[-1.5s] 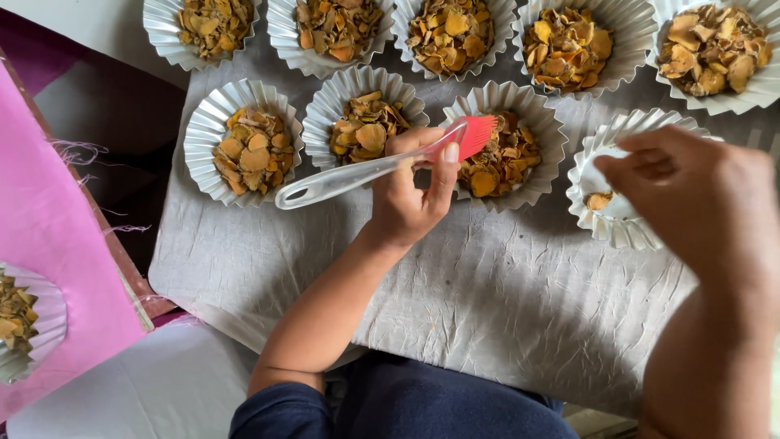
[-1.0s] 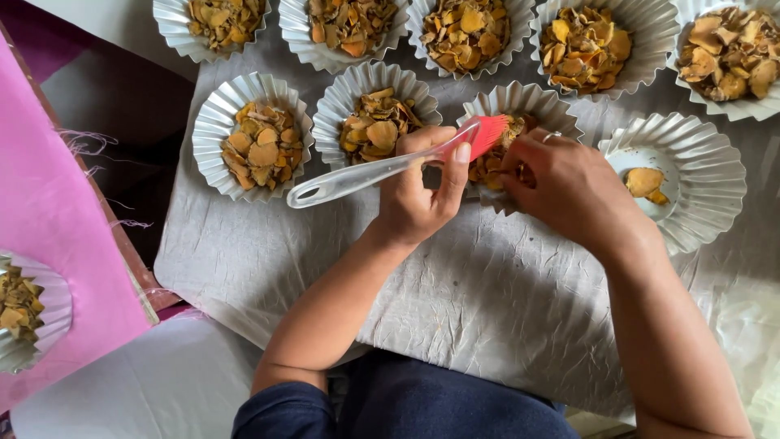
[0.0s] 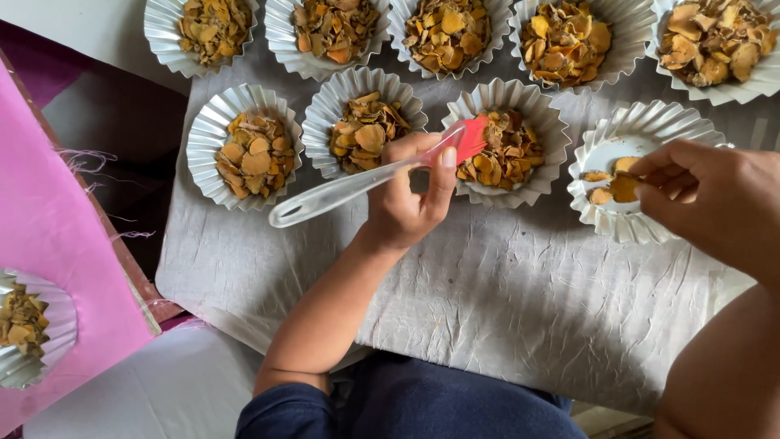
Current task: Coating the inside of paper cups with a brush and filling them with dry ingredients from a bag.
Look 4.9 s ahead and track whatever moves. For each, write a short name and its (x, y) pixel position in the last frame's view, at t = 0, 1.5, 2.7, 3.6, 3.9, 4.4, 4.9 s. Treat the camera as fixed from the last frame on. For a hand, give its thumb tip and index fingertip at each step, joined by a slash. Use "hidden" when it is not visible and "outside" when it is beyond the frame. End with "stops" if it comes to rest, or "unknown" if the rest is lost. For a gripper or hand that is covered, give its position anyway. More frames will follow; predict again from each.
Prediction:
red silicone brush with clear handle: (381, 174) (418, 187) (393, 191) (379, 157) (376, 156) (387, 171) (397, 174)
small dried brown slice: hidden hidden (507, 145) (597, 143) hidden hidden hidden
left hand: (450, 160)/(435, 139) (465, 178)/(455, 158) (450, 172)/(432, 153) (446, 159)/(433, 142) (446, 157)/(433, 138) (452, 172)/(444, 159) (458, 166)/(444, 143)
right hand: (631, 189)/(632, 167) (541, 161)/(532, 146) (513, 150)/(513, 135) (626, 162)/(621, 152) (599, 154)/(613, 147) (517, 165)/(508, 143) (623, 168)/(637, 130)

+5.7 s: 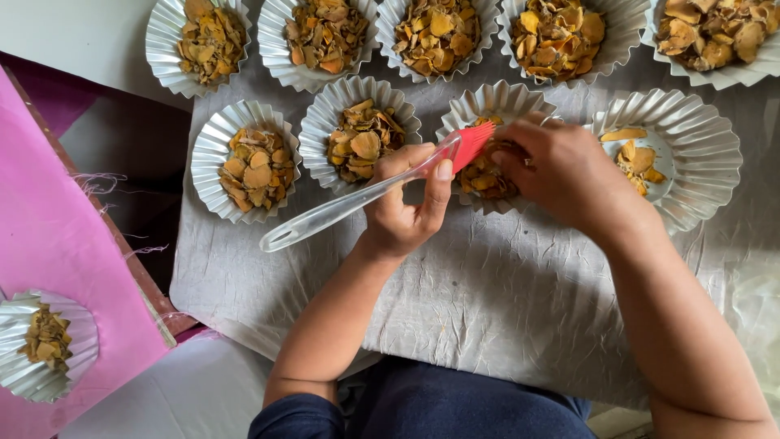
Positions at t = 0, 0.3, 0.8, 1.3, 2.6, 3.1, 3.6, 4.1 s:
red silicone brush with clear handle: (383, 188) (384, 185) (394, 181) (404, 176) (368, 178) (373, 181) (396, 198) (384, 183)
clump of dried orange slices: hidden (514, 158) (513, 158) (533, 115) hidden hidden hidden hidden
left hand: (441, 165)/(427, 148) (448, 170)/(431, 150) (452, 169)/(439, 151) (458, 169)/(446, 152) (430, 156)/(408, 137) (436, 163)/(419, 145) (456, 184)/(446, 170) (448, 168)/(429, 151)
right hand: (496, 160)/(497, 144) (512, 138)/(496, 120) (518, 132)/(501, 115) (547, 104)/(530, 82) (487, 167)/(496, 154) (509, 157)/(502, 140) (521, 156)/(504, 126) (623, 164)/(618, 142)

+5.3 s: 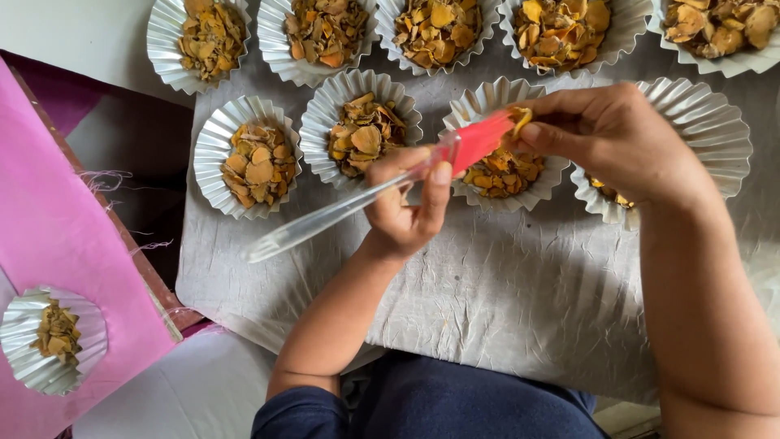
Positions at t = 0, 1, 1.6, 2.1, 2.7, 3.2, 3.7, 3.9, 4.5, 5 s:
red silicone brush with clear handle: (388, 188) (385, 179) (389, 164) (382, 162) (370, 163) (375, 166) (377, 172) (396, 171) (390, 170) (397, 160)
pinch of dried yellow slices: hidden hidden (510, 140) (534, 128) hidden hidden hidden hidden hidden hidden
left hand: (444, 172)/(430, 158) (445, 161)/(427, 142) (451, 158)/(439, 144) (447, 158)/(435, 142) (434, 152)/(419, 137) (437, 146)/(419, 131) (441, 163)/(430, 149) (453, 163)/(439, 145) (452, 160)/(439, 140) (454, 146)/(439, 126)
right hand: (524, 140)/(507, 122) (494, 185)/(504, 160) (522, 147)/(511, 130) (545, 140)/(533, 130) (522, 166)/(520, 128) (494, 158)/(506, 154) (516, 142)/(503, 121) (527, 144)/(513, 122) (547, 180)/(538, 157) (502, 164)/(497, 145)

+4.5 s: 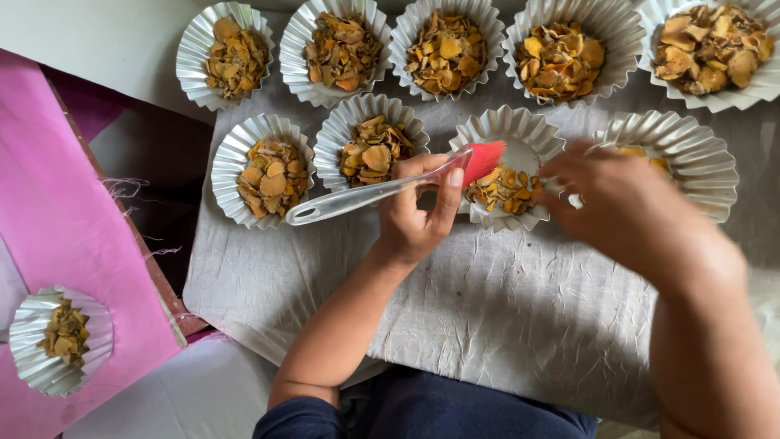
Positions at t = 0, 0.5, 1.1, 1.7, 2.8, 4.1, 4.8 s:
pinch of dried yellow slices: hidden hidden hidden hidden hidden (519, 157) (635, 201)
left hand: (457, 179)/(446, 160) (459, 166)/(445, 147) (446, 165)/(432, 145) (462, 189)/(452, 172) (452, 176)/(439, 156) (449, 188)/(437, 173) (460, 181)/(448, 164)
right hand: (545, 201)/(537, 180) (503, 186)/(499, 167) (482, 184)/(493, 175) (519, 168)/(502, 151) (570, 170)/(577, 139) (521, 173)/(512, 164) (632, 173)/(629, 159)

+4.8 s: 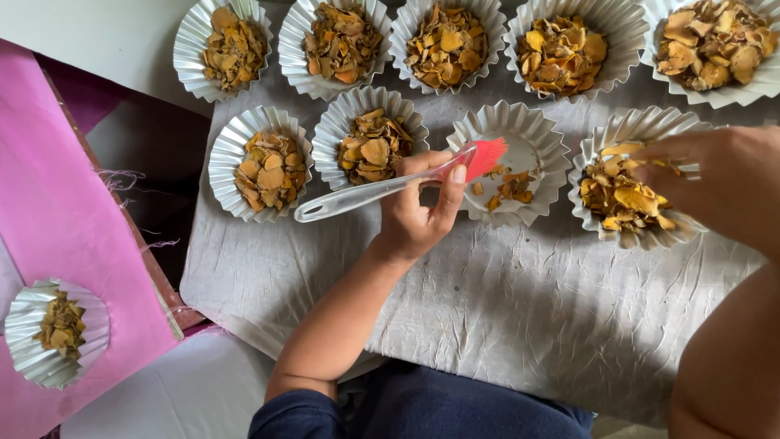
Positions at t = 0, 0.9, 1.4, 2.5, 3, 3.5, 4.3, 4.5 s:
red silicone brush with clear handle: (403, 182) (391, 168) (390, 170) (391, 178) (393, 169) (386, 166) stops
left hand: (459, 175)/(447, 158) (443, 157)/(429, 136) (444, 158)/(428, 136) (448, 170)/(434, 150) (440, 159)/(429, 137) (433, 156)/(421, 132) (433, 155)/(419, 129) (431, 154)/(416, 129)
right hand: (631, 169)/(629, 155) (483, 205)/(490, 151) (469, 183)/(481, 179) (627, 167)/(627, 146) (492, 192)/(499, 173) (470, 191)/(473, 170) (477, 178)/(492, 174) (486, 197)/(491, 175)

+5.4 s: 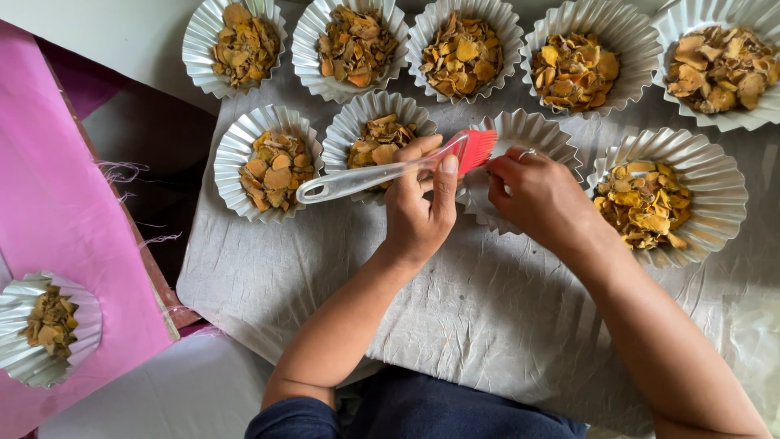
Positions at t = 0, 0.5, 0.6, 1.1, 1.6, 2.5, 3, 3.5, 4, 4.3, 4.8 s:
red silicone brush with clear handle: (399, 169) (397, 170) (389, 167) (403, 161) (406, 161) (409, 172) (413, 167) (407, 164) (394, 181) (401, 180) (344, 201)
pinch of dried slice crumbs: (517, 169) (534, 159) (572, 160) hidden hidden hidden hidden hidden hidden hidden hidden
left hand: (447, 162)/(434, 137) (448, 171)/(441, 155) (447, 169)/(441, 151) (457, 167)/(449, 145) (457, 161)/(446, 139) (462, 174)/(452, 152) (461, 165)/(452, 143) (457, 161)/(447, 139) (450, 176)/(439, 153) (456, 177)/(447, 158) (409, 179)/(399, 156)
right hand: (485, 179)/(492, 176) (550, 166)/(533, 151) (587, 178)/(571, 158) (595, 180)/(591, 148) (492, 184)/(510, 187) (646, 188)/(636, 177) (519, 195)/(521, 194) (480, 202)/(485, 175) (506, 165)/(507, 155) (566, 164)/(564, 157) (680, 228)/(677, 213)

